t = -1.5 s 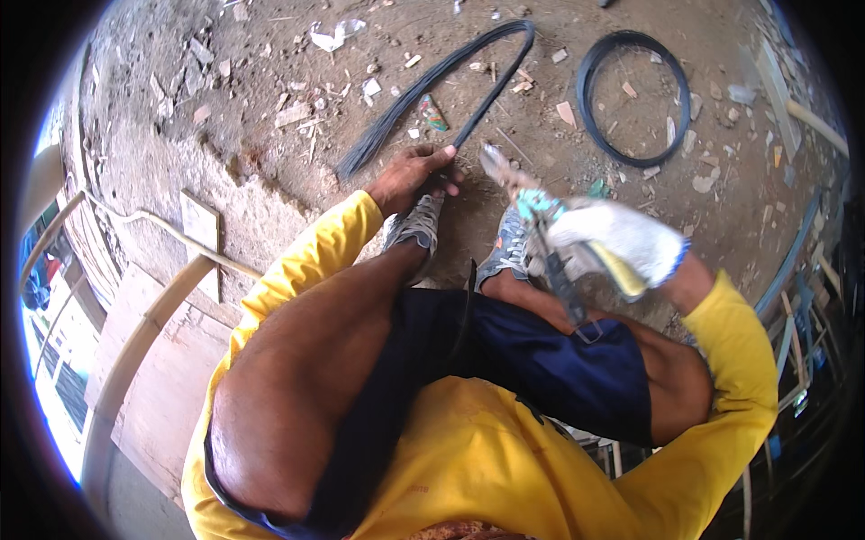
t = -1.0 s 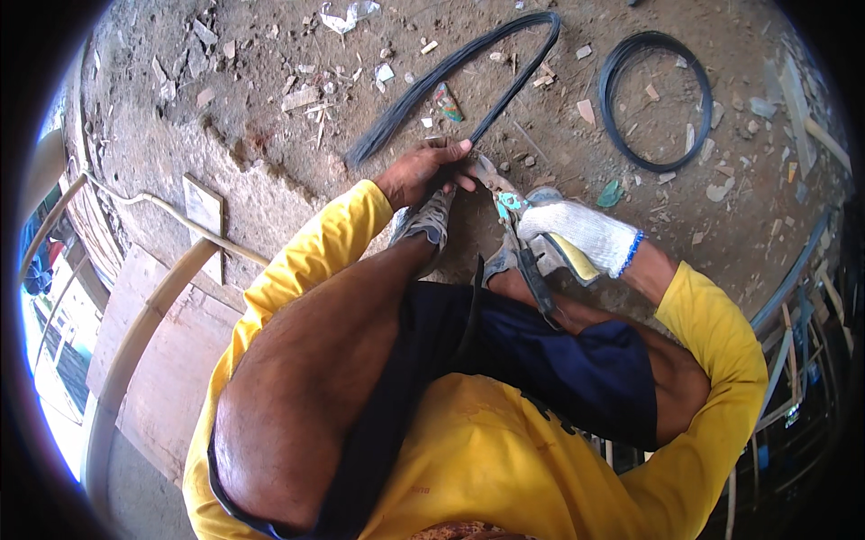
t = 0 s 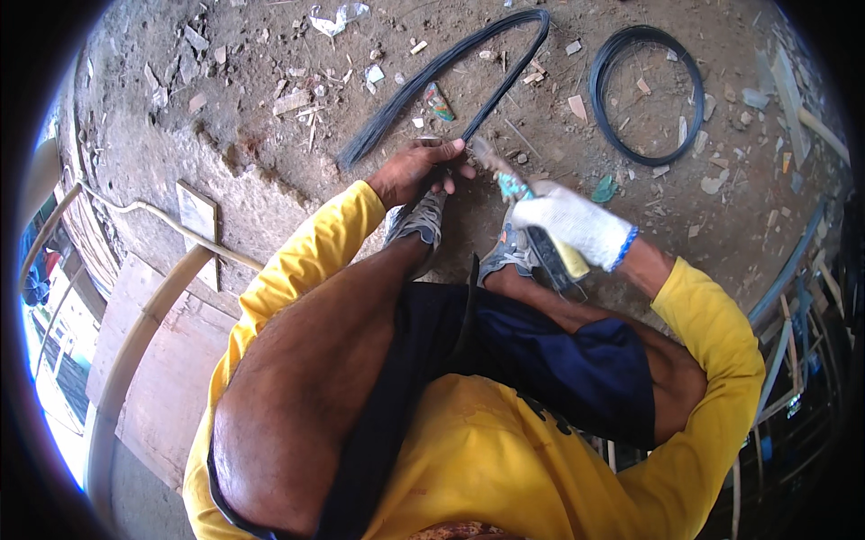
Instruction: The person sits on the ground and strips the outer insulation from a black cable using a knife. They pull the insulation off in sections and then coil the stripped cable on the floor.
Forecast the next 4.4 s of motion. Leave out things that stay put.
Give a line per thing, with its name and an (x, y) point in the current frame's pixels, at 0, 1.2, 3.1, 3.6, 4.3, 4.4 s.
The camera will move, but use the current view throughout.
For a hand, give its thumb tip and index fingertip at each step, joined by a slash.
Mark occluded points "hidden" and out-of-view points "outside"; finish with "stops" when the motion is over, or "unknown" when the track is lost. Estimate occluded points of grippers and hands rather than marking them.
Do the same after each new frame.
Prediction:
U-shaped bundle of black wire: (538, 13) (541, 15) hidden hidden (586, 35) (589, 38)
cutters with green and yellow handles: (518, 193) (517, 218) stops
green plastic scrap: (603, 189) (603, 189) (635, 163) (539, 119) (523, 132) (524, 132)
left hand: (461, 143)/(464, 161) (453, 151)/(461, 158) outside outside (463, 89)/(459, 59) (469, 100)/(465, 71)
right hand: (516, 213)/(516, 219) (521, 233)/(536, 183) (634, 136)/(621, 128) (528, 51)/(520, 84) (526, 112)/(522, 120) (528, 110)/(524, 118)

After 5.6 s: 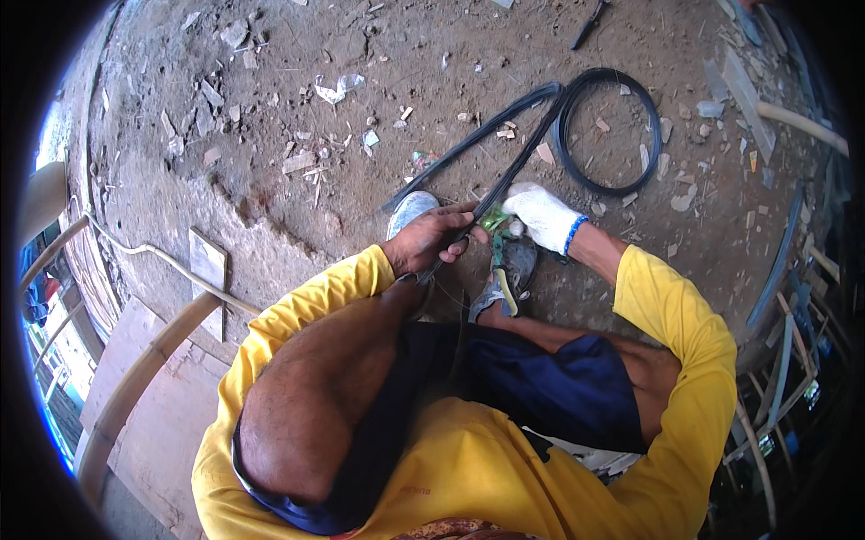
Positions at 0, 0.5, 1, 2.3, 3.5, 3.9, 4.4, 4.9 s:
green plastic scrap: (495, 220) (489, 226) (486, 225) (537, 112) stops
left hand: (467, 215)/(481, 207) (468, 219)/(481, 205) (467, 215)/(481, 207) (469, 219)/(479, 209) (458, 195)/(457, 201) (456, 190)/(457, 194) (454, 191)/(457, 197) (449, 192)/(444, 201)
right hand: (505, 205)/(497, 203) (511, 206)/(506, 204) (499, 229)/(502, 202) (476, 213)/(480, 226) (479, 204)/(482, 199) (473, 213)/(483, 202) (516, 236)/(515, 218) (471, 212)/(471, 198)

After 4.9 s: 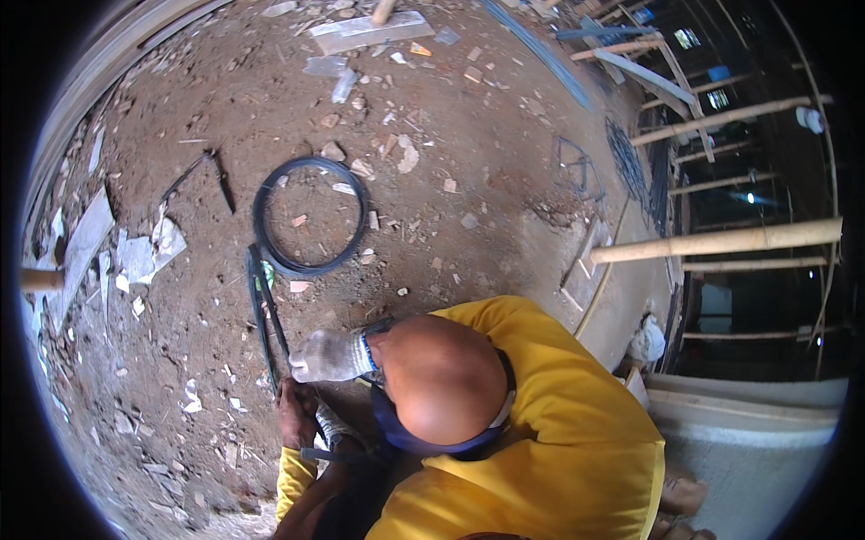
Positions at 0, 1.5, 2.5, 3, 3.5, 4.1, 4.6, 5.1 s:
cutters with green and yellow handles: (358, 376) (358, 376) (369, 336) (368, 349) (375, 346) (377, 347) (409, 301) (397, 321)
left hand: (291, 379)/(297, 386) (306, 372)/(310, 377) (303, 362)/(317, 365) (304, 362)/(318, 362) (305, 363)/(319, 363) (307, 363)/(321, 361) (314, 362)/(330, 364) (307, 363)/(313, 364)
right hand: (308, 376)/(298, 371) (310, 362)/(310, 366) (395, 339)/(367, 315) (389, 359)/(360, 330) (397, 360)/(370, 331) (398, 362)/(376, 337) (417, 327)/(415, 291) (295, 330)/(286, 324)

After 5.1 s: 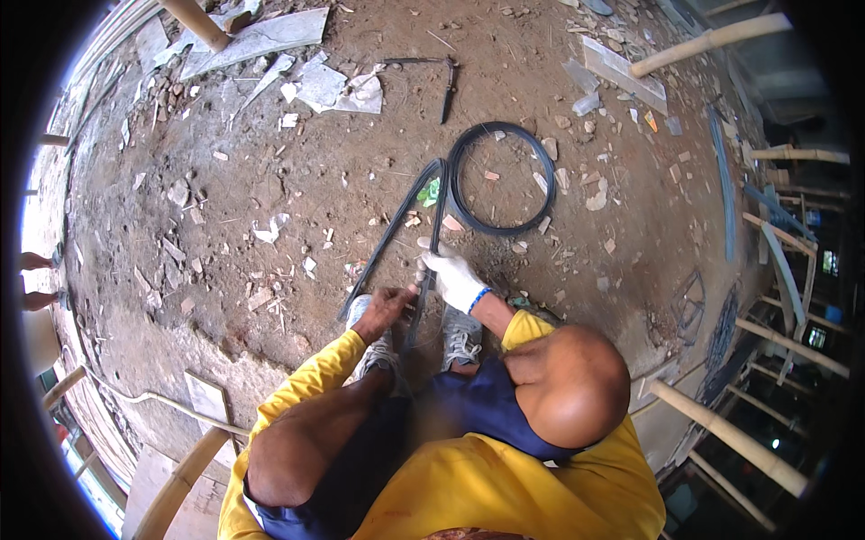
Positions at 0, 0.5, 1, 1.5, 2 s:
U-shaped bundle of black wire: (441, 163) (379, 85) outside (632, 16) hidden
cutters with green and yellow handles: (512, 314) (505, 330) hidden hidden hidden
left hand: (409, 287)/(409, 290) (350, 215)/(357, 197) (465, 16)/outside (420, 131)/(413, 108) outside
right hand: (424, 254)/(417, 243) (418, 260)/(398, 239) unknown

